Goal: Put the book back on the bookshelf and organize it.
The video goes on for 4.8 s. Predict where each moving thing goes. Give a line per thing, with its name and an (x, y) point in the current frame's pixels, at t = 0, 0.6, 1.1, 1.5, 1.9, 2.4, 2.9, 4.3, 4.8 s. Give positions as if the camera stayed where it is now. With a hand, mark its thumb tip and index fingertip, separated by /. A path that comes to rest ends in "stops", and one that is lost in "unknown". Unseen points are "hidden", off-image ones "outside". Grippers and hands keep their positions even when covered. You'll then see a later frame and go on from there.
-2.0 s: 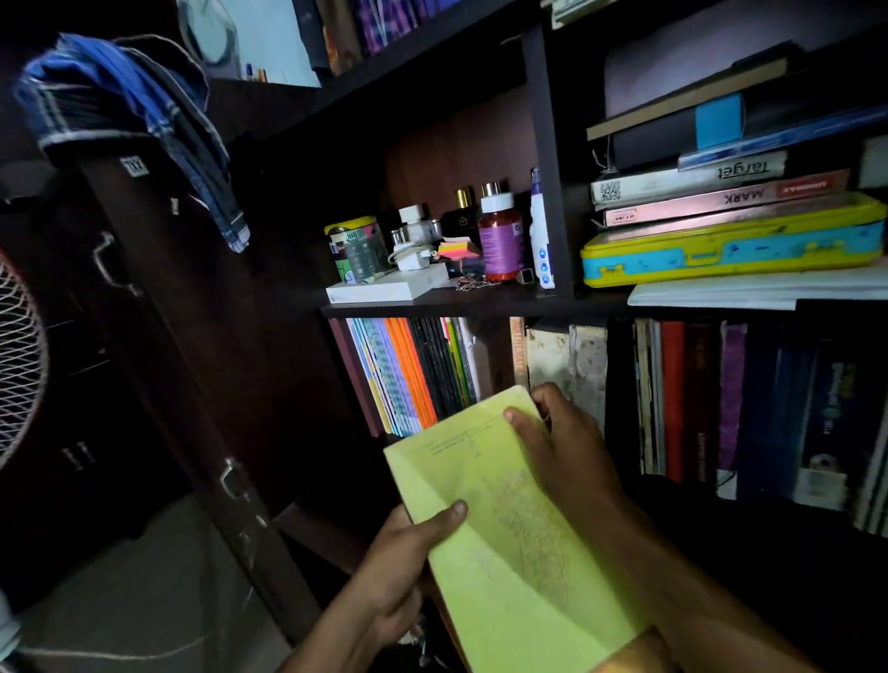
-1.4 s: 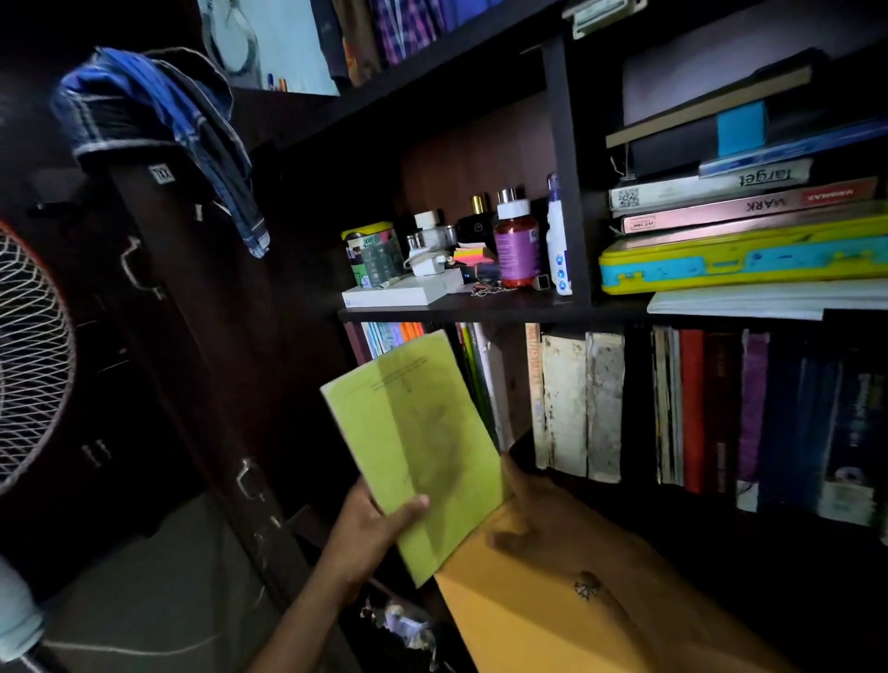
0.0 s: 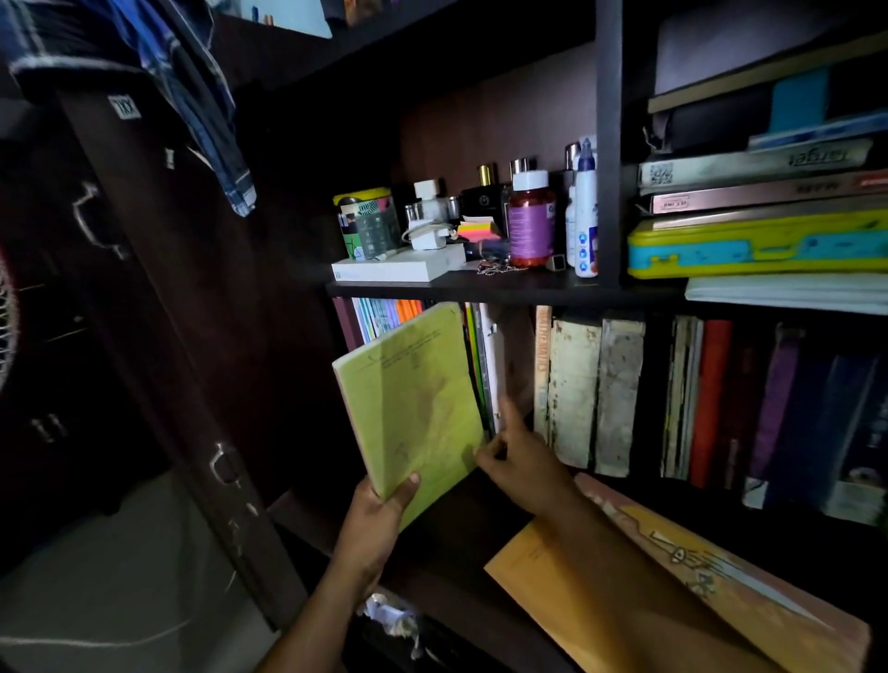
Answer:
lime green notebook: (413, 413) (418, 412) (462, 411) (462, 397) (481, 368) (506, 357) (502, 367) (492, 352) (492, 352)
orange notebooks: (666, 590) (666, 590) (666, 590) (666, 590) (666, 590) (666, 590) (666, 590) (454, 440) (455, 423)
left hand: (416, 473)/(412, 452) (418, 476)/(417, 455) (469, 475)/(469, 461) (480, 455)/(480, 437) (487, 423)/(473, 408) (495, 404)/(493, 405) (534, 515)/(513, 507) (396, 371)/(371, 338) (453, 494)/(409, 443)
right hand: (474, 446)/(504, 383) (469, 440)/(482, 390) (496, 415)/(526, 379) (486, 418)/(498, 383) (483, 414)/(493, 393) (483, 411)/(502, 373) (500, 423)/(495, 428) (487, 399)/(496, 384) (501, 430)/(525, 360)

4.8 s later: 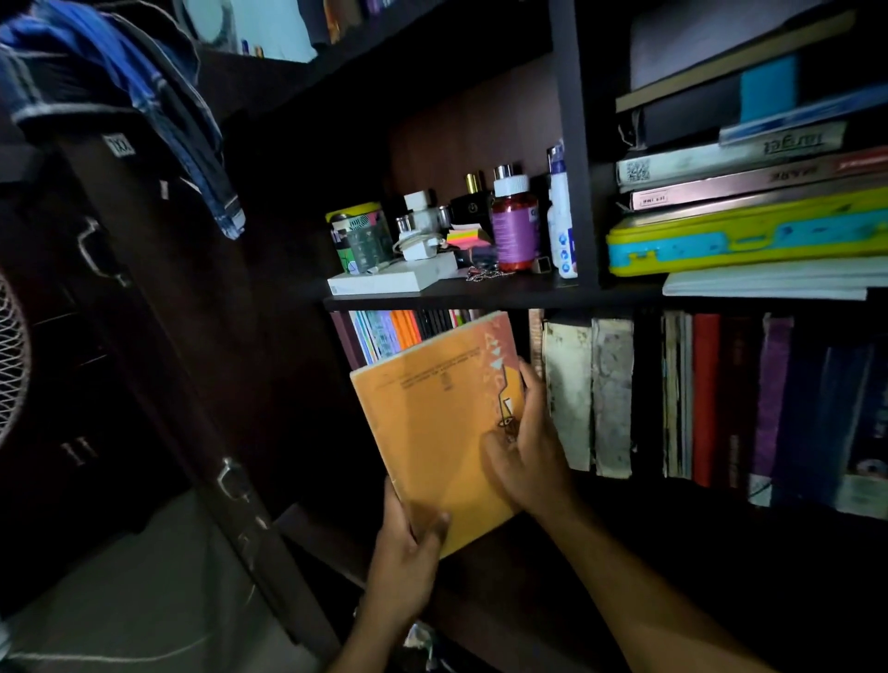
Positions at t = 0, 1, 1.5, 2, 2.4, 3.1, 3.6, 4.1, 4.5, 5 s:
orange notebooks: (441, 430) (473, 384) (483, 386) (504, 369) (497, 362) (494, 362) (490, 332) (496, 354) (501, 362) (501, 362)
left hand: (450, 501)/(404, 451) (485, 450)/(473, 417) (476, 454)/(472, 420) (501, 486)/(493, 409) (498, 473)/(494, 408) (513, 460)/(516, 420) (511, 469)/(510, 434) (487, 465)/(471, 408) (487, 473)/(478, 406) (475, 471)/(459, 403)
right hand: (494, 435)/(517, 363) (482, 423)/(505, 380) (464, 436)/(504, 376) (496, 412)/(512, 370) (489, 421)/(494, 368) (462, 408)/(503, 344) (458, 330)/(495, 298) (477, 364)/(509, 345) (483, 388)/(516, 364) (475, 398)/(514, 367)

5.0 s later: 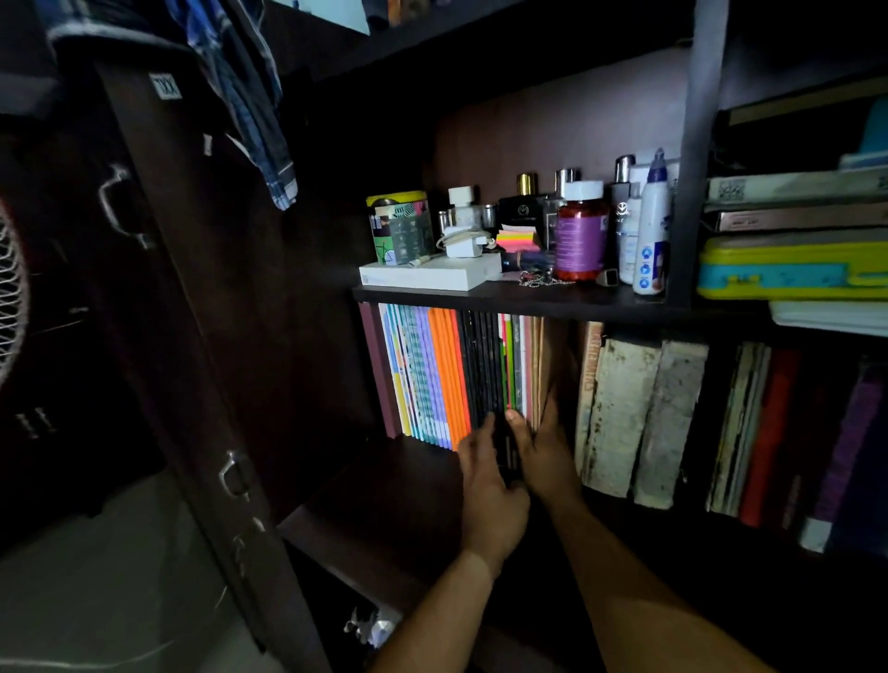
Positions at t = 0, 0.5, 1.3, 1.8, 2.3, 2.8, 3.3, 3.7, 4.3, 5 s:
orange notebooks: (542, 375) (543, 374) (543, 377) (543, 381) (544, 382) (544, 381) (542, 375) (545, 395) stops
left hand: (507, 488)/(494, 414) (516, 375)/(463, 325) (488, 397)/(442, 331) (483, 440)/(462, 406) (534, 455)/(532, 438) (540, 451)/(533, 438) (539, 451)/(543, 430) (539, 497)/(544, 480) unknown
right hand: (510, 410)/(550, 381) (504, 414)/(535, 384) (490, 416)/(545, 383) (495, 456)/(548, 386) (558, 364)/(523, 373) (558, 374)/(522, 390) (557, 374)/(523, 390) (568, 454)/(579, 431) unknown

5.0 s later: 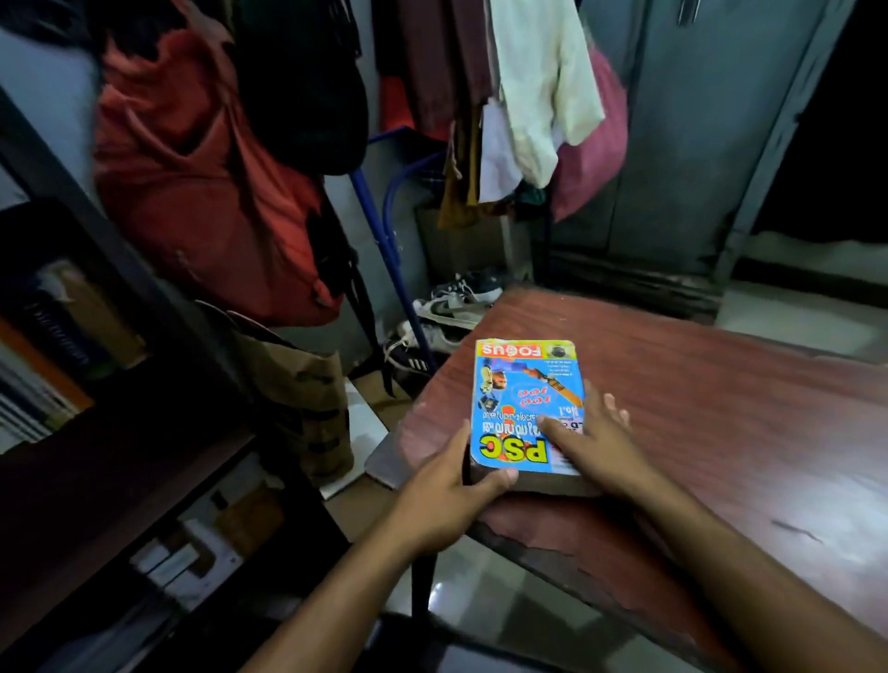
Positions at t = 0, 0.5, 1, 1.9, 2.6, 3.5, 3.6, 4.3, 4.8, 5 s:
thick blue Focus PSC book: (529, 412) (480, 415) (342, 428) outside outside outside outside outside outside outside
left hand: (514, 467)/(498, 424) (474, 467)/(457, 426) (316, 438)/(314, 401) outside outside outside outside outside outside outside
right hand: (538, 418)/(573, 379) (508, 433)/(522, 379) (402, 405)/(397, 373) outside outside outside outside outside outside outside

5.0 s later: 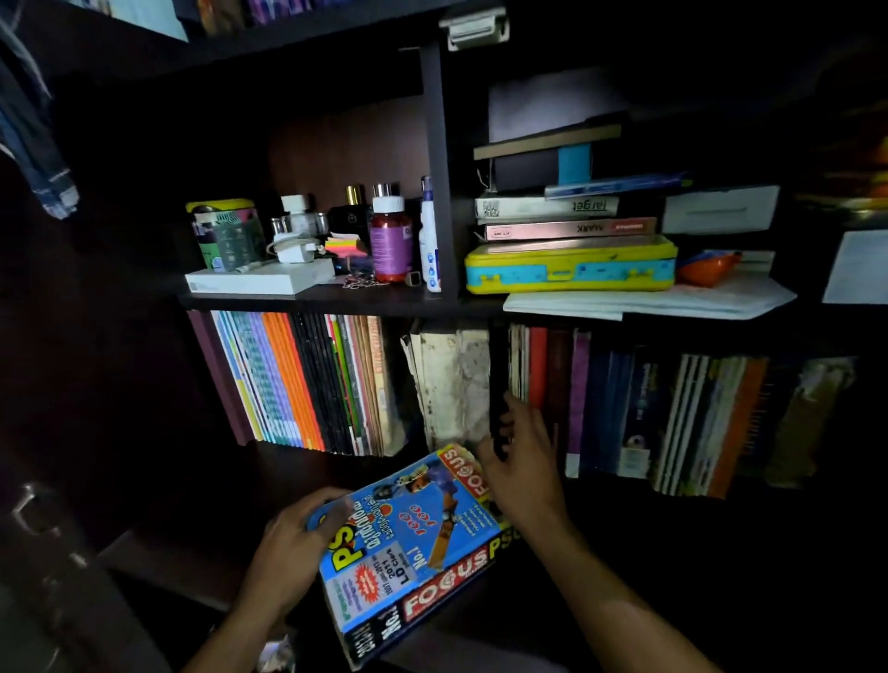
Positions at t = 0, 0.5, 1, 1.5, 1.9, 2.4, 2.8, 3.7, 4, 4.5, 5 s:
thick blue Focus PSC book: (413, 544) (412, 546) (416, 547) (417, 547) (427, 551) (440, 557) (440, 557) (440, 557) (440, 557) (403, 567) (411, 558)
worn thick white book: (438, 387) (438, 387) (409, 387) stops
worn thick grey book: (473, 386) (473, 386) (441, 379) (462, 388) stops
left hand: (352, 501)/(359, 509) (354, 499)/(364, 504) (351, 501)/(358, 507) (352, 499)/(362, 502) (362, 502)/(365, 521) (464, 393)/(453, 384) (486, 351)/(453, 334) (441, 364)/(412, 326) (416, 369)/(398, 328) (376, 517)/(332, 535) (378, 608)/(354, 605)
right hand: (483, 436)/(503, 392) (453, 458)/(483, 409) (421, 452)/(446, 399) (454, 484)/(452, 446) (460, 487)/(457, 451) (467, 463)/(482, 461) (476, 449)/(484, 425) (450, 462)/(481, 399) (442, 455)/(472, 390) (441, 462)/(470, 401) (446, 448)/(472, 400)

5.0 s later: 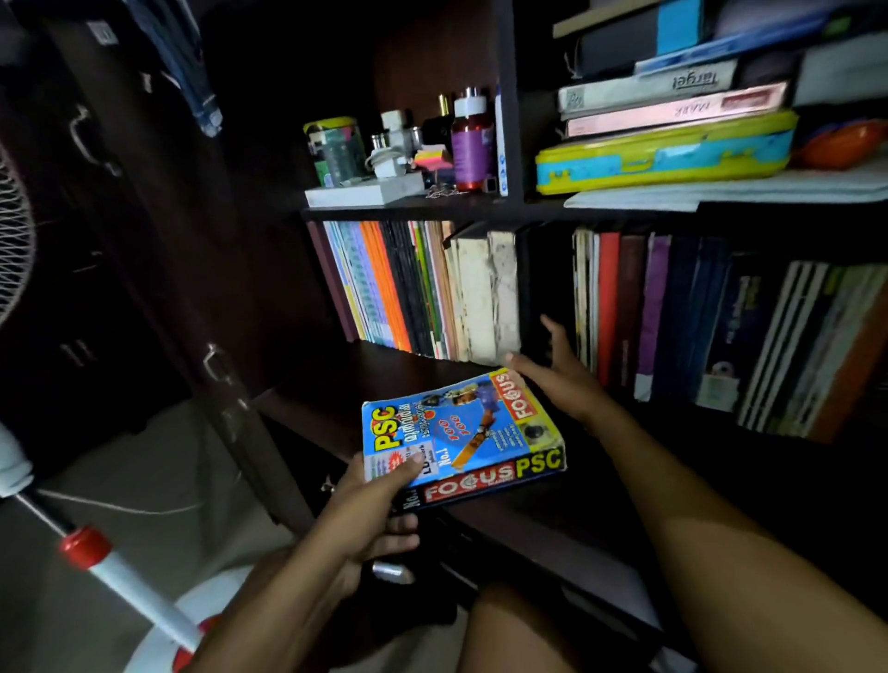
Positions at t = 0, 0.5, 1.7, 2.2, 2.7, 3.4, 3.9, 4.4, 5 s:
thick blue Focus PSC book: (462, 437) (529, 353) (534, 313) (536, 318) (543, 307) (536, 312) (537, 315) (549, 324) (546, 314)
left hand: (425, 462)/(410, 460) (554, 355)/(493, 278) (550, 325)/(502, 301) (549, 348)/(510, 307) (556, 329)/(525, 290) (537, 329)/(512, 296) (544, 334)/(513, 301) (569, 384)/(519, 312) (568, 345)/(524, 293)
right hand: (507, 353)/(543, 314) (550, 314)/(537, 321) (562, 313)/(576, 293) (566, 311)/(570, 275) (566, 301)/(570, 283) (588, 352)/(574, 329) (590, 340)/(571, 318) (610, 353)/(591, 329) (573, 316)/(569, 289)

